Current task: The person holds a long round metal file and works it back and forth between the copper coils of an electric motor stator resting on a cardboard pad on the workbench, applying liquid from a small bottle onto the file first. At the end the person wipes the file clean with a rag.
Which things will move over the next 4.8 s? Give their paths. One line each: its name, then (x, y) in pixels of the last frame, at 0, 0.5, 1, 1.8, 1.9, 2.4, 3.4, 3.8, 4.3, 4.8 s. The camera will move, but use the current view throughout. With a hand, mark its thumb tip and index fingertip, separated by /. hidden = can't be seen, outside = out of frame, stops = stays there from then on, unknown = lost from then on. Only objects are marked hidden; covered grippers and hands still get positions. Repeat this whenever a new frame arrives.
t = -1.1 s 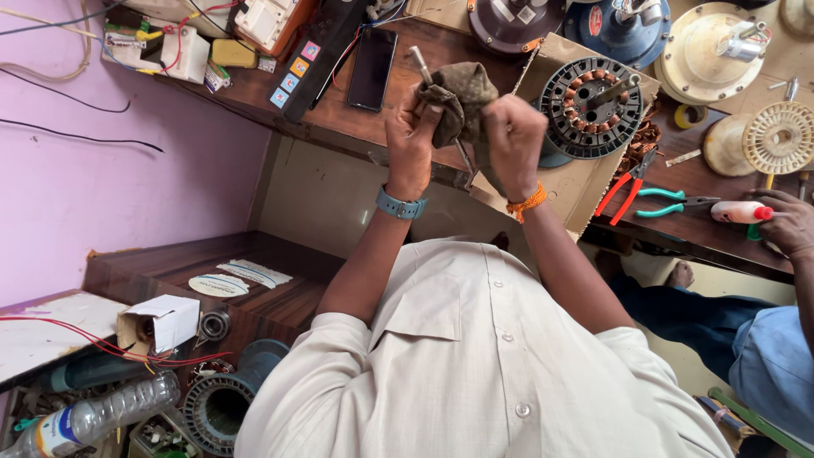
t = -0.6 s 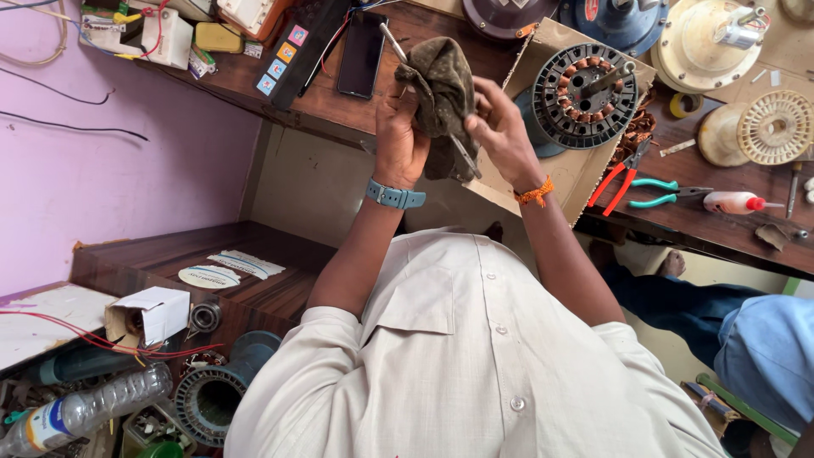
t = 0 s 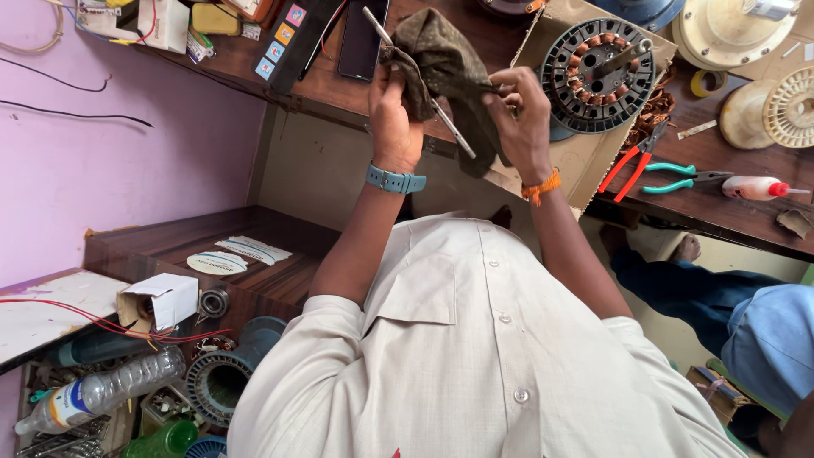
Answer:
long round metal file: (421, 87) (412, 81) (402, 43) (402, 66) (410, 60) (433, 13) (437, 5) (430, 39) (436, 53) (466, 42)
dark olive rag: (443, 74) (420, 69) (418, 72) (352, 11) (366, 15) (468, 74) (479, 70) (421, 22) (427, 38) (478, 70)
left hand: (396, 68)/(401, 52) (380, 67)/(383, 46) (381, 88)/(403, 51) outside (311, 4)/outside (426, 71)/(444, 46) (437, 68)/(460, 45) (365, 1)/outside (384, 34)/(422, 4) (456, 63)/(465, 36)
right hand: (492, 94)/(499, 94) (461, 138)/(451, 139) (467, 138)/(460, 158) (450, 144)/(441, 153) (463, 136)/(450, 136) (467, 111)/(461, 108) (476, 102)/(470, 103) (466, 121)/(455, 137) (468, 134)/(464, 135) (482, 133)/(476, 133)

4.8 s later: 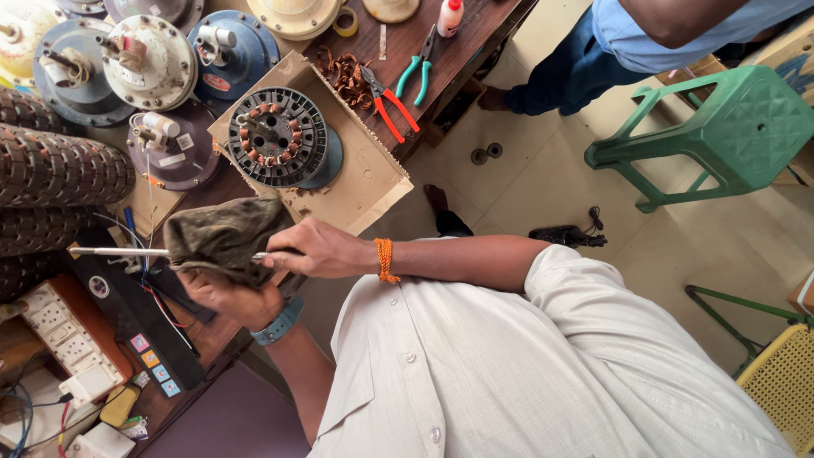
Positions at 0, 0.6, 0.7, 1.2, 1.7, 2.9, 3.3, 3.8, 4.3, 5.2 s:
long round metal file: (181, 254) (202, 281) (202, 286) (213, 287) (223, 272) (218, 264) (217, 265) (221, 263) stops
dark olive rag: (223, 238) (175, 255) (169, 270) (190, 264) (201, 243) (195, 237) (194, 237) (197, 234) stops
left hand: (203, 260)/(188, 240) (144, 282)/(151, 252) (140, 293)/(144, 262) (158, 298)/(151, 265) (167, 288)/(167, 254) (163, 276)/(160, 249) (163, 275)/(160, 250) (167, 272)/(167, 245) (172, 271)/(170, 246) (173, 271)/(170, 247)
right hand: (269, 261)/(275, 259) (288, 283)/(300, 290) (291, 288)/(306, 294) (293, 289)/(307, 290) (292, 281)/(306, 281) (288, 271)/(300, 273) (288, 271)/(301, 273) stops

